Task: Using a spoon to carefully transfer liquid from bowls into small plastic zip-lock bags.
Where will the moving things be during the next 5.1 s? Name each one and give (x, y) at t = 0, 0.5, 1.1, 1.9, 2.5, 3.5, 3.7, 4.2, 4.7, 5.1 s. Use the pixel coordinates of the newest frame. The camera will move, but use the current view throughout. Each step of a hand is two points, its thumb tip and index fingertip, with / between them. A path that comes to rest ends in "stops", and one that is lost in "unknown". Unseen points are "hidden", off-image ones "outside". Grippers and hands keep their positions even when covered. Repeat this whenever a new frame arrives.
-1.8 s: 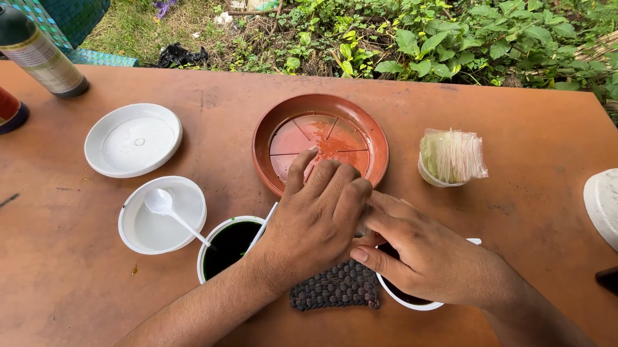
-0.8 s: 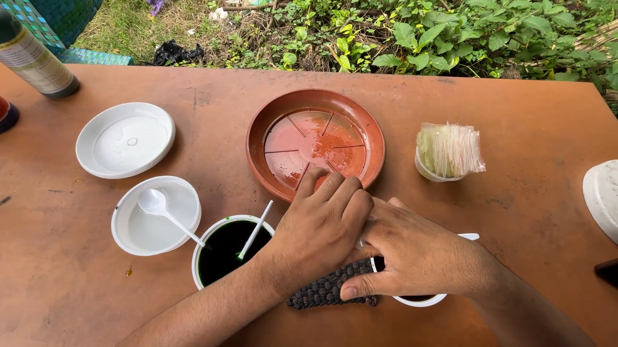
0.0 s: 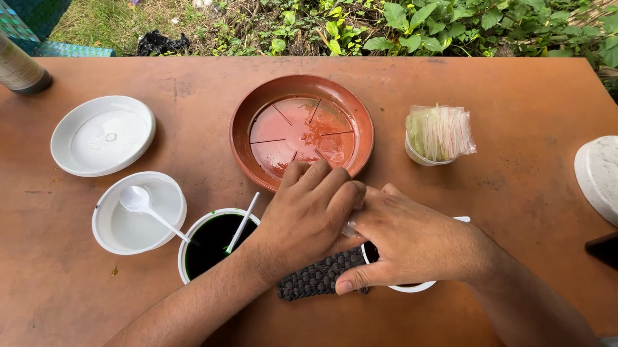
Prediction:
small clear zip-lock bag: (350, 229) (349, 216) (352, 259) (342, 267) (344, 250) (358, 239) (358, 241) (359, 245) (355, 246) (345, 246)
yellow-stained white plastic spoon: (462, 220) (462, 220) (425, 228) (417, 223) (419, 219) (423, 209) (424, 209) (436, 209) (432, 212) (428, 214)
left hand: (378, 233)/(349, 197) (386, 251)/(354, 194) (370, 281)/(349, 247) (359, 299)/(358, 243) (360, 279)/(357, 230) (381, 259)/(361, 221) (382, 263)/(363, 223) (380, 266)/(367, 233) (378, 270)/(357, 232) (376, 266)/(352, 226)
right hand: (336, 290)/(352, 246) (414, 257)/(381, 203) (440, 232)/(433, 218) (439, 212)/(433, 206) (440, 207)/(433, 204) (454, 179)/(437, 190) (455, 177)/(438, 190) (468, 172)/(453, 186) (471, 174)/(451, 187) (469, 183)/(447, 191)

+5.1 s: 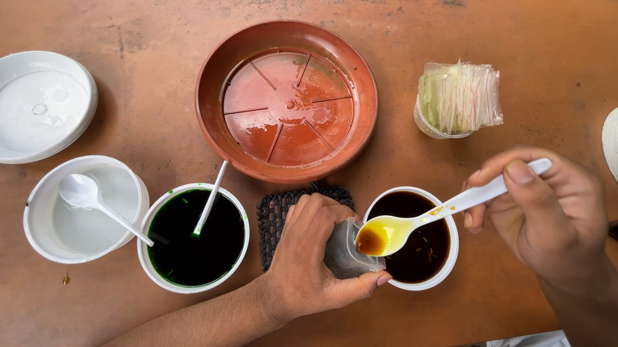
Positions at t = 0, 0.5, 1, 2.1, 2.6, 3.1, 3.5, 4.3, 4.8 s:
small clear zip-lock bag: (348, 251) (355, 254) (362, 243) (362, 243) (361, 244) (361, 249) (359, 249) (356, 249) (361, 244)
yellow-stained white plastic spoon: (449, 207) (453, 267) (446, 188) (440, 183) (440, 186) (457, 191) (450, 208) (456, 228) (441, 178)
left hand: (387, 277)/(355, 225) (388, 279)/(359, 222) (386, 272)/(366, 221) (384, 271)/(367, 220) (385, 272)/(369, 221) (387, 278)/(372, 225) (387, 279)/(371, 226) (387, 275)/(369, 226) (383, 269)/(363, 223)
right hand: (511, 171)/(477, 180) (518, 279)/(481, 270) (498, 138)/(471, 161) (479, 134)/(456, 163) (479, 135)/(458, 163) (501, 136)/(483, 162) (505, 161)/(479, 181) (538, 210)/(498, 211) (494, 135)/(465, 159)

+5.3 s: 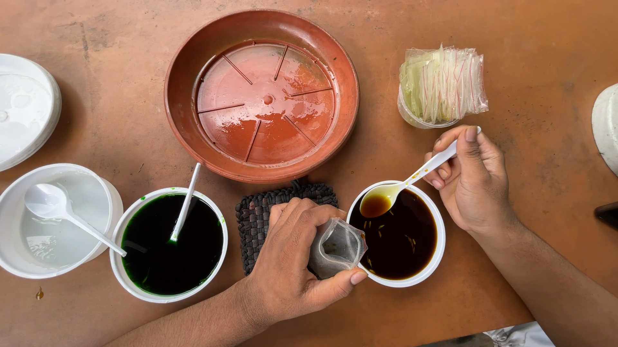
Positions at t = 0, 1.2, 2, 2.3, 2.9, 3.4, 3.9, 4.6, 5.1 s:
yellow-stained white plastic spoon: (420, 173) (433, 222) (435, 179) (420, 181) (417, 185) (430, 185) (428, 203) (433, 263) (446, 188)
right hand: (469, 127)/(442, 152) (496, 208)/(465, 205) (495, 129)/(462, 153) (467, 132)/(439, 159) (454, 133)/(434, 159) (474, 130)/(452, 156) (488, 155)/(460, 175) (515, 296)/(487, 261) (522, 147)/(488, 163)

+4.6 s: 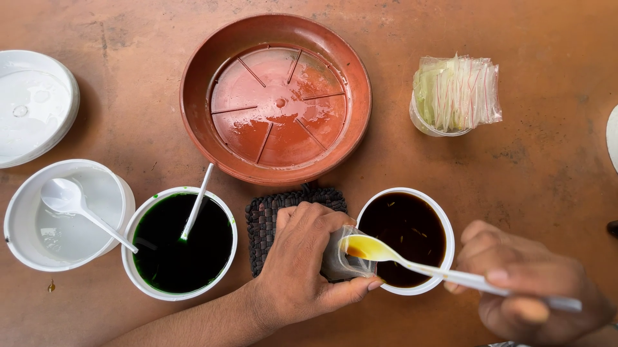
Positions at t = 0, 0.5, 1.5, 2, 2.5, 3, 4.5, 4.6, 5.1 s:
yellow-stained white plastic spoon: (444, 274) (458, 198) (436, 184) (444, 194) (442, 222) (438, 278) (423, 193) (426, 192) (439, 197)
right hand: (529, 311)/(500, 274) (538, 160)/(501, 174) (489, 137)/(461, 162) (497, 141)/(473, 166) (516, 197)/(483, 202) (508, 317)/(482, 279) (466, 145)/(445, 169) (470, 143)/(449, 168) (493, 145)/(466, 171)

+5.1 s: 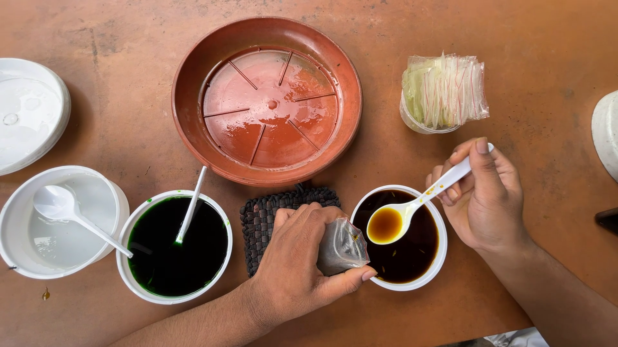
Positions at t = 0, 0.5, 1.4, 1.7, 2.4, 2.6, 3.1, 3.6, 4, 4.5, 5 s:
yellow-stained white plastic spoon: (430, 194) (426, 213) (449, 191) (435, 188) (425, 194) (422, 197) (428, 195) (435, 203) (432, 213) (435, 254) (444, 222)
right hand: (480, 141)/(455, 167) (492, 177)/(461, 190) (523, 152)/(487, 168) (489, 136)/(462, 162) (461, 141)/(440, 169) (457, 143)/(438, 170) (464, 136)/(445, 165) (491, 147)/(465, 172) (499, 175)/(466, 190) (493, 281)/(469, 252) (515, 193)/(486, 196)

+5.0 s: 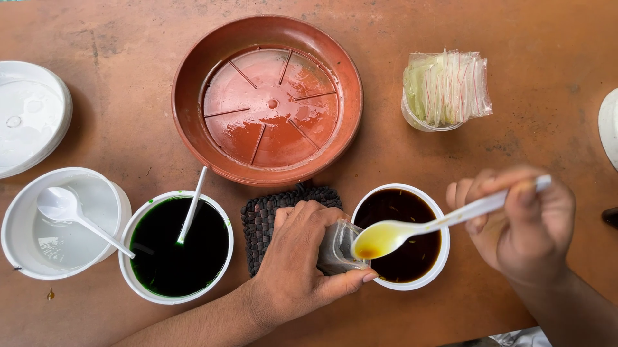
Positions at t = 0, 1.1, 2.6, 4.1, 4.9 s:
yellow-stained white plastic spoon: (444, 222) (420, 191) (435, 210) (421, 195) (423, 197)
right hand: (517, 193)/(487, 195) (458, 140)/(436, 169) (505, 175)/(472, 189) (458, 142)/(435, 173) (458, 141)/(439, 173)

